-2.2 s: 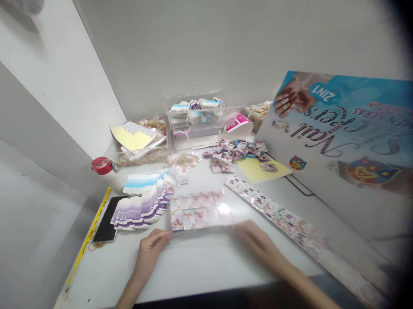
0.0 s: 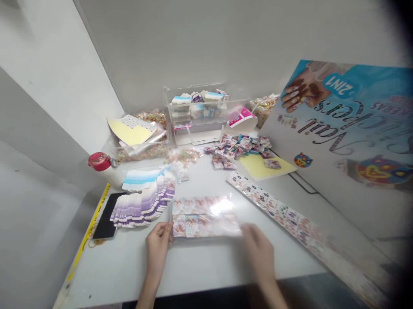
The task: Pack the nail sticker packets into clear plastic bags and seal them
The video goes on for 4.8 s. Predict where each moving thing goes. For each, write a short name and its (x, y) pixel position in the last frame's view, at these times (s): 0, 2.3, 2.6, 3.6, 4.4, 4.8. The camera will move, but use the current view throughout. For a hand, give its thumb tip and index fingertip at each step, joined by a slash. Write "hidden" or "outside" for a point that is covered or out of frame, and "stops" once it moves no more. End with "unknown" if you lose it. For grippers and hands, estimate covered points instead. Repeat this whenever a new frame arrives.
yellow backing sheet with white labels: (131, 130) (128, 117) (196, 221) (201, 243) stops
left hand: (173, 223)/(172, 233) (128, 139)/(126, 131) (167, 226)/(167, 214) (178, 255)/(176, 244) stops

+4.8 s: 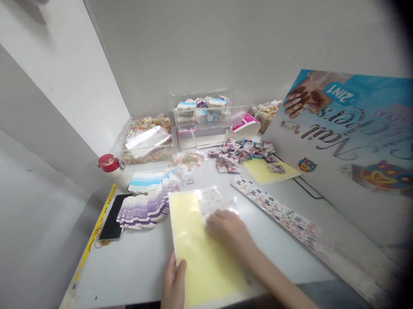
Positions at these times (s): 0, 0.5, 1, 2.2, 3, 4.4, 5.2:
clear plastic bag of nail sticker packets: (209, 217) (209, 217) (209, 217) (209, 217) (207, 218) (209, 236) (204, 237)
yellow backing sheet with white labels: (208, 247) (207, 247) (206, 245) (155, 132) stops
left hand: (186, 258)/(182, 247) (187, 257)/(183, 245) (185, 247)/(185, 242) (168, 151)/(167, 149) (200, 227)/(201, 224) (183, 214)/(183, 211) (195, 236)/(196, 215)
right hand: (212, 225)/(213, 229) (214, 224)/(211, 228) (217, 222)/(215, 226) (257, 234)/(251, 235) (226, 221)/(222, 215) (271, 204)/(267, 198) (214, 228)/(208, 214)

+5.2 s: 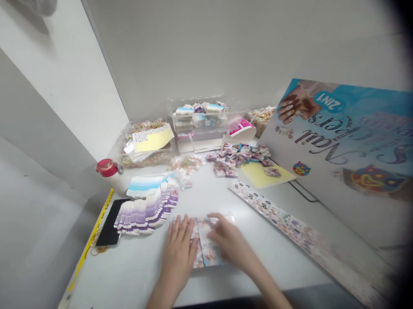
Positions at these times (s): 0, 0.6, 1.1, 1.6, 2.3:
clear plastic bag of nail sticker packets: (203, 242) (205, 242) (206, 241) (207, 243) (215, 242)
left hand: (195, 241)/(195, 220) (197, 243)/(207, 225) (208, 250)/(210, 230) (182, 245)/(174, 222) (198, 267)/(184, 231)
right hand: (213, 233)/(207, 219) (215, 233)/(204, 222) (220, 242)/(210, 231) (240, 237)/(234, 223) (259, 243)/(262, 225)

